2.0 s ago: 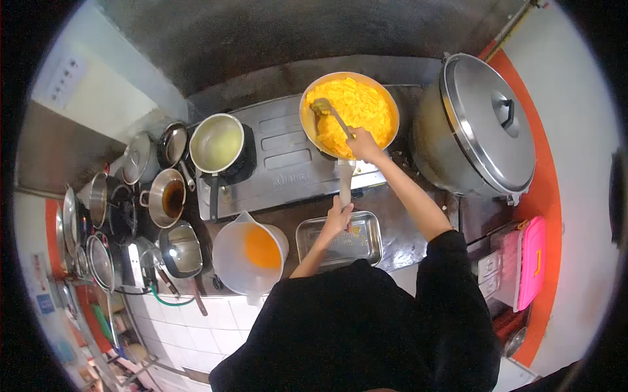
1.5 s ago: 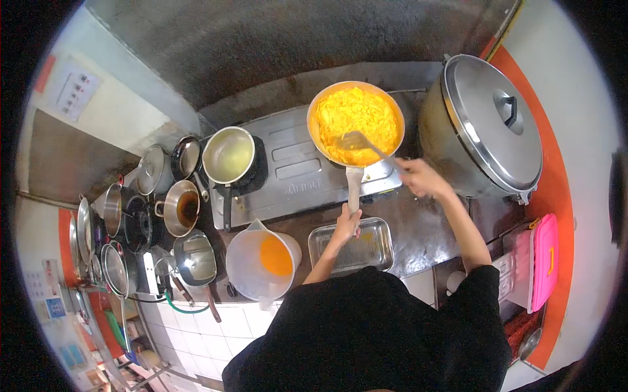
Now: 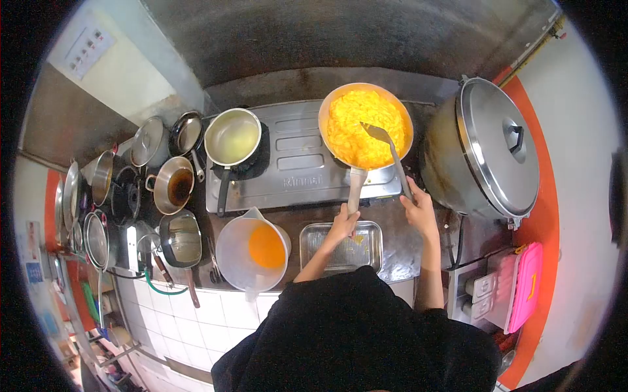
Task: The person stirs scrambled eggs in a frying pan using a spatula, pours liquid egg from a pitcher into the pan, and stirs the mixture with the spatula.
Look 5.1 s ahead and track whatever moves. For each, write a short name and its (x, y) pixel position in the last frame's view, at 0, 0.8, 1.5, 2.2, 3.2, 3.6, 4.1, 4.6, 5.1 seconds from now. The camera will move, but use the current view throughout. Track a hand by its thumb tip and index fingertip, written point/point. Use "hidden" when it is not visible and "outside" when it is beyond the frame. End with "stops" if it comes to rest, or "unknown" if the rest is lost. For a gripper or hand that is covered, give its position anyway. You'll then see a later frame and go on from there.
grey slotted spatula: (394, 151) (399, 156) (396, 161) (397, 161) (402, 155) (395, 150) (416, 112) (406, 109) (393, 103)
right hand: (403, 200)/(409, 180) (407, 202)/(413, 181) (404, 203)/(409, 185) (405, 202)/(410, 182) (410, 193)/(413, 178) (404, 192)/(409, 176) (426, 118)/(431, 121) (420, 113)/(425, 113) (404, 103)/(413, 102)

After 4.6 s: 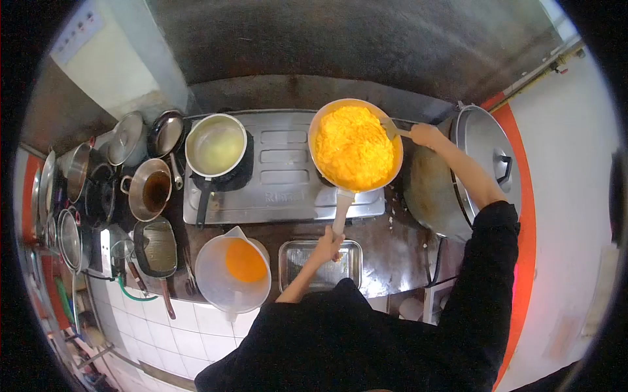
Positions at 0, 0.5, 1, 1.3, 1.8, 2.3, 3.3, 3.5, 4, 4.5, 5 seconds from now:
grey slotted spatula: (400, 132) (387, 125) (384, 157) (379, 186) (398, 154) (386, 149) (364, 150) (379, 172) (387, 193) (388, 150) (394, 161)
right hand: (414, 137)/(419, 138) (399, 126)/(408, 125) (412, 171)/(413, 169) (407, 218)/(407, 202) (421, 181)/(418, 168) (410, 166)/(404, 164) (392, 150)/(385, 149) (404, 185)/(400, 180) (415, 216)/(407, 201) (408, 168)/(406, 163) (419, 173)/(413, 169)

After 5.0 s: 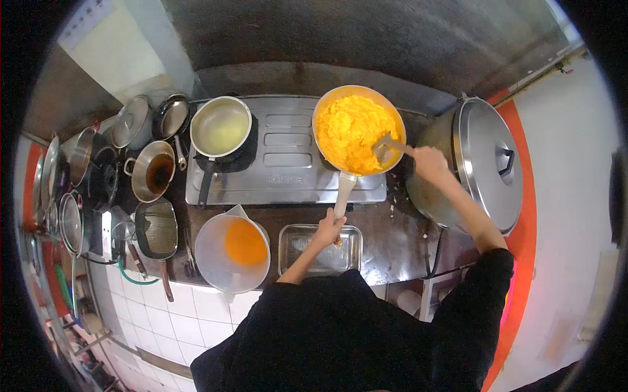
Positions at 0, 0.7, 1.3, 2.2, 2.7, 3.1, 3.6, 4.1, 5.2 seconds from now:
grey slotted spatula: (396, 146) (399, 146) (387, 145) (378, 150) (346, 138) (371, 149) (394, 175) (359, 172) (397, 139)
right hand: (421, 159)/(415, 155) (426, 159)/(417, 149) (412, 162)/(405, 154) (397, 171)/(390, 162) (356, 168)/(353, 158) (381, 163)/(384, 165) (396, 211)/(397, 195) (380, 207)/(375, 188) (404, 169)/(400, 163)

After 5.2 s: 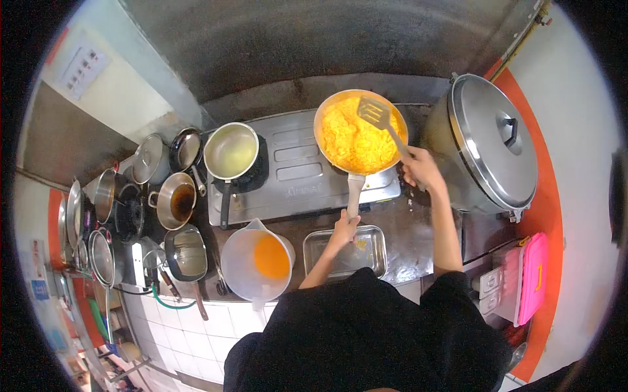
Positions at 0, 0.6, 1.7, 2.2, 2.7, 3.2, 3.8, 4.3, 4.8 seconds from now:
grey slotted spatula: (391, 131) (396, 114) (380, 153) (386, 128) (391, 133) (390, 115) (380, 132) (374, 129) (380, 139)
right hand: (403, 158)/(398, 153) (406, 124)/(408, 123) (414, 174)/(408, 158) (415, 149)/(412, 142) (420, 144)/(417, 145) (400, 123)/(406, 125) (414, 146)/(402, 134) (395, 143)/(391, 141) (400, 154)/(399, 154)

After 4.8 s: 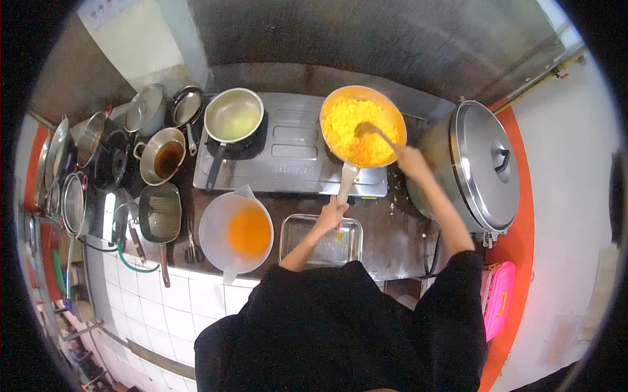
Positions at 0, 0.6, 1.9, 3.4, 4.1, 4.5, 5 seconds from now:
grey slotted spatula: (383, 136) (357, 95) (358, 113) (368, 159) (349, 142) (374, 128) (391, 161)
right hand: (398, 155)/(398, 155) (381, 102)/(374, 97) (387, 118)/(376, 111) (389, 182)/(381, 169) (360, 169)/(357, 155) (372, 139)/(374, 141) (401, 196)/(403, 178)

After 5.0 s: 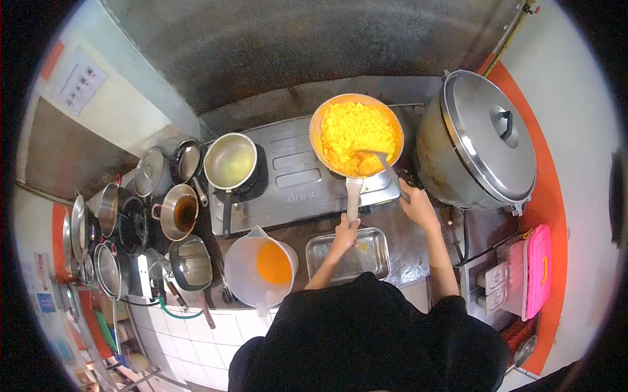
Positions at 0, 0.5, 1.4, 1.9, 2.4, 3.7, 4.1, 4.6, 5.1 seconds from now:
grey slotted spatula: (387, 167) (396, 149) (387, 114) (388, 129) (388, 147) (374, 160) (404, 116) (369, 108) (362, 122)
right hand: (406, 198)/(403, 179) (412, 176)/(412, 174) (394, 118)/(397, 117) (397, 131)/(395, 133) (409, 163)/(399, 146) (404, 182)/(393, 168) (427, 128)/(427, 130) (385, 111)/(382, 112) (394, 118)/(374, 116)

